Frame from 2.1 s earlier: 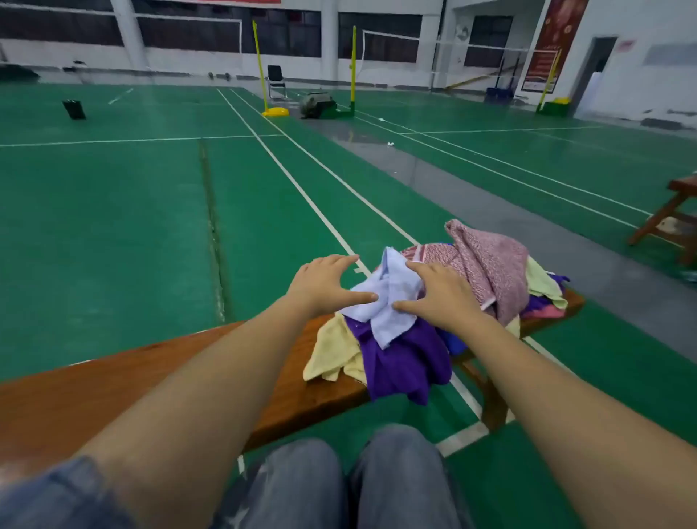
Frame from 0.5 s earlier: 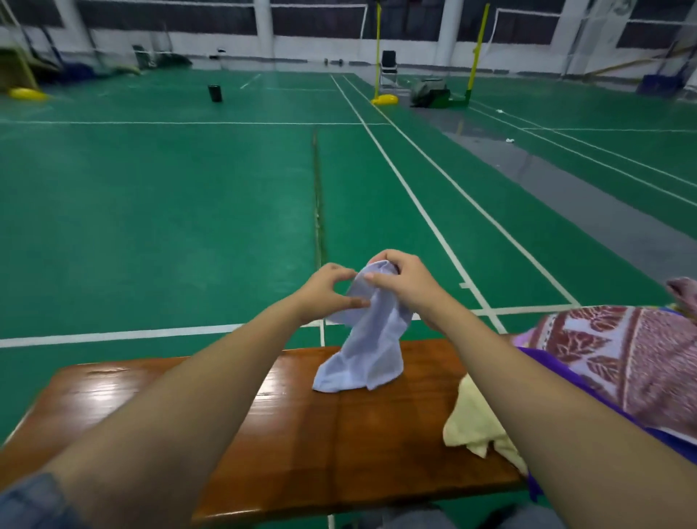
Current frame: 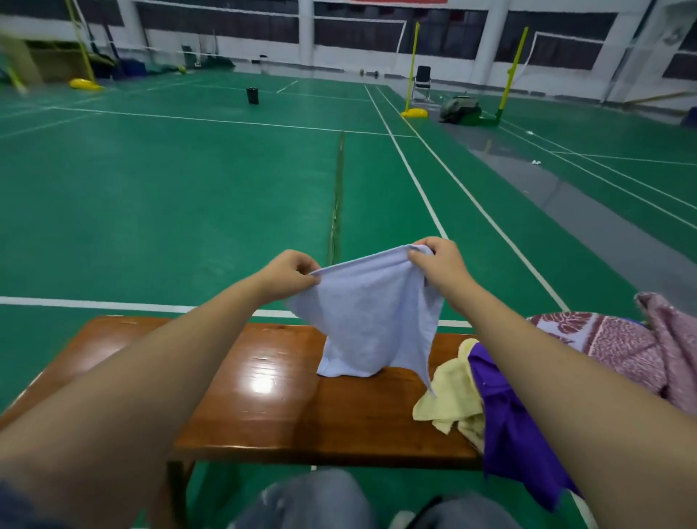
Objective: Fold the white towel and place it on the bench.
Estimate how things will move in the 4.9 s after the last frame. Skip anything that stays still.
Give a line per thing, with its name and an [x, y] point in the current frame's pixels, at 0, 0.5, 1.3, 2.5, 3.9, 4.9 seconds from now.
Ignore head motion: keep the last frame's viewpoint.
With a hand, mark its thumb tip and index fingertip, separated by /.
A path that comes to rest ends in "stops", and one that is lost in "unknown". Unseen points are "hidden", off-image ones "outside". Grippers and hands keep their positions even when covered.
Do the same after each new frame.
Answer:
white towel: [370, 311] [329, 295] [316, 371] [313, 398] [258, 408] [262, 401]
left hand: [316, 278]/[320, 283] [286, 225]/[276, 232] [263, 328]/[253, 339] [264, 365]/[250, 346] [217, 397]/[225, 372] [261, 418]/[260, 374]
right hand: [409, 248]/[408, 254] [412, 239]/[410, 242] [398, 338]/[400, 344] [373, 371]/[388, 349] [233, 394]/[247, 358] [292, 421]/[299, 376]

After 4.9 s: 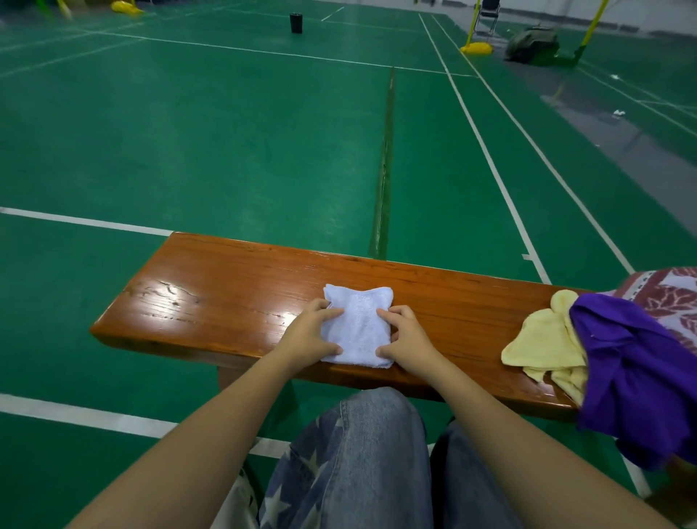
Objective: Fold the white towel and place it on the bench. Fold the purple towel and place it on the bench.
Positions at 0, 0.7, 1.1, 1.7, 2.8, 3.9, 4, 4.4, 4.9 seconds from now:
white towel: [357, 325] [222, 276] [184, 277] [203, 274] hidden [198, 278] stops
purple towel: [637, 376] hidden hidden hidden [623, 372] [589, 370] [571, 360] [514, 340] [496, 336]
left hand: [345, 344]/[341, 302] [208, 294]/[210, 257] [172, 293]/[173, 264] [212, 280]/[208, 251] [615, 362]/[593, 304] [519, 287]/[527, 287] [497, 280]/[507, 275] [444, 235]/[439, 224] [385, 216]/[379, 193]
right hand: [374, 351]/[379, 309] [246, 297]/[256, 259] [203, 293]/[217, 259] [248, 292]/[264, 259] [643, 367]/[665, 335] [642, 297]/[637, 319] [617, 281]/[613, 302] [553, 257]/[572, 277] [572, 300]/[603, 296]

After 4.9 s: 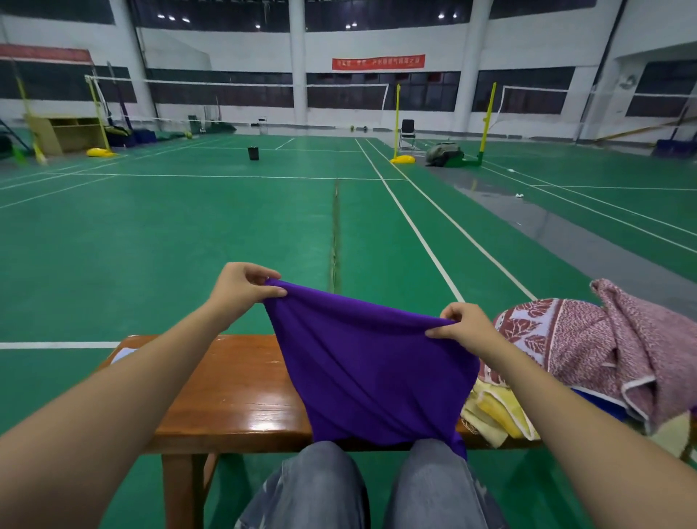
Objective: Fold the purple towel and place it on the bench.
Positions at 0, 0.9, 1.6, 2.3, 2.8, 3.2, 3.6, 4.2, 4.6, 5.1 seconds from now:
purple towel: [376, 369] [337, 345] [324, 264] [327, 375] [327, 359] [329, 358] [331, 361] [328, 372] [325, 372] [264, 372]
left hand: [285, 294]/[280, 279] [237, 271]/[230, 270] [235, 248]/[229, 248] [251, 368]/[245, 373] [266, 337]/[256, 343] [266, 338]/[253, 336] [275, 387]/[273, 359] [267, 405]/[266, 369] [264, 406]/[263, 366] [236, 393]/[230, 358]
right hand: [425, 334]/[440, 328] [428, 289]/[429, 286] [409, 251]/[408, 256] [407, 371]/[413, 385] [397, 339]/[401, 347] [396, 339]/[410, 333] [391, 376]/[389, 357] [394, 379]/[383, 360] [386, 378]/[379, 349] [276, 361]/[283, 328]

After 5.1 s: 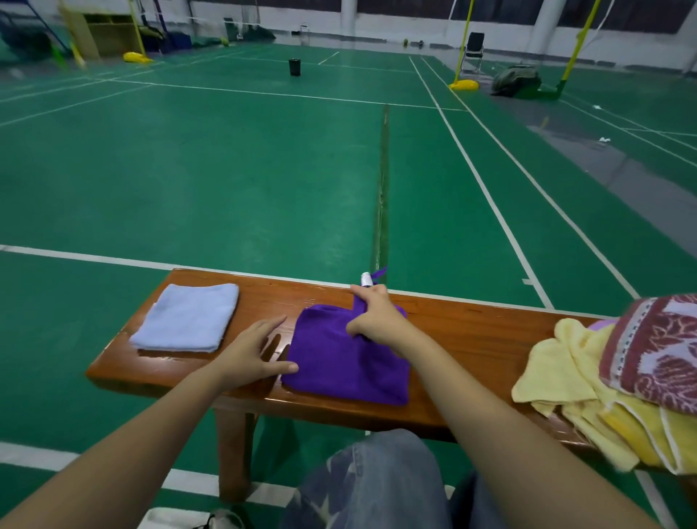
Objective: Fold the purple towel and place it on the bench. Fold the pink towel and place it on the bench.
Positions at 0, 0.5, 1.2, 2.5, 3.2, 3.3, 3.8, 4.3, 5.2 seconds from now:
purple towel: [346, 354] [334, 352] [324, 340] [174, 305] [223, 332] stops
pink patterned towel: [656, 351] [656, 351] [656, 351] [656, 351] [656, 351] [656, 351] [656, 351] outside [437, 338]
left hand: [304, 368]/[288, 313] [298, 339]/[285, 312] [308, 350]/[301, 306] [214, 324]/[214, 289] [560, 354]/[535, 302] [596, 358]/[575, 307] [681, 390]/[655, 341] [676, 376]/[648, 327] [456, 256]/[460, 275]
right hand: [347, 329]/[353, 286] [375, 340]/[377, 311] [356, 348]/[359, 308] [234, 329]/[247, 291] [572, 348]/[587, 307] [636, 352]/[659, 313] outside outside [515, 285]/[520, 286]

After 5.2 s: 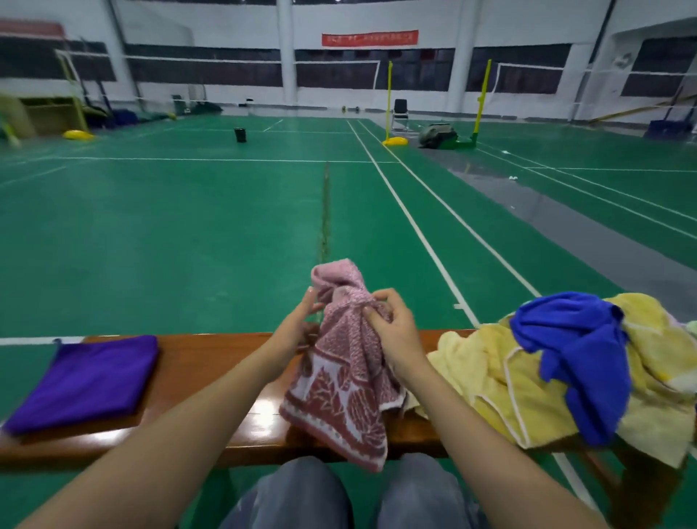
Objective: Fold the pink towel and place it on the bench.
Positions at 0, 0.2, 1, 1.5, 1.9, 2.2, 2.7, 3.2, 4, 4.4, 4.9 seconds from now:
pink patterned towel: [346, 365] [319, 397] [310, 381] [306, 386] [308, 392] [303, 398] [297, 385] [312, 345] [326, 322] [329, 306] [336, 312]
left hand: [318, 289]/[334, 304] [312, 342]/[307, 327] [239, 377]/[254, 366] [226, 401]/[252, 385] [281, 367]/[267, 358] [289, 368]/[283, 373] [248, 305]/[251, 306] [232, 267]/[213, 237] [194, 236]/[198, 228] [195, 211]/[199, 181] [200, 204]/[209, 193]
right hand: [362, 306]/[363, 306] [322, 330]/[319, 334] [377, 318]/[374, 322] [361, 355]/[374, 378] [336, 376]/[353, 397] [307, 375]/[332, 345] [341, 326]/[356, 298] [414, 268]/[423, 256] [436, 236]/[437, 198] [449, 213]/[452, 197] [462, 198]/[459, 193]

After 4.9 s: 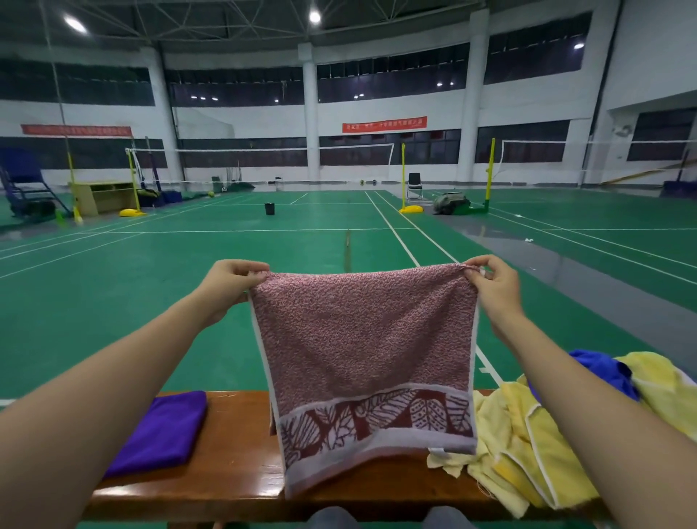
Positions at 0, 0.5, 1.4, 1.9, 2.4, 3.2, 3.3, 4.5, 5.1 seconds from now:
pink patterned towel: [368, 365] [362, 360] [337, 319] [332, 368] [336, 462] [331, 450] [331, 450] [338, 442] [289, 445]
left hand: [265, 280]/[271, 271] [258, 283]/[259, 273] [248, 250]/[250, 252] [228, 342]/[228, 344] [243, 429]/[243, 432] [257, 407]/[255, 411] [257, 406]/[253, 409] [273, 464]/[266, 433] [244, 431]/[251, 431]
right hand: [466, 272]/[463, 268] [461, 271]/[461, 266] [423, 253]/[422, 256] [431, 337]/[429, 343] [429, 425]/[428, 429] [402, 396]/[406, 399] [401, 395]/[408, 396] [399, 431]/[393, 404] [272, 433]/[278, 393]

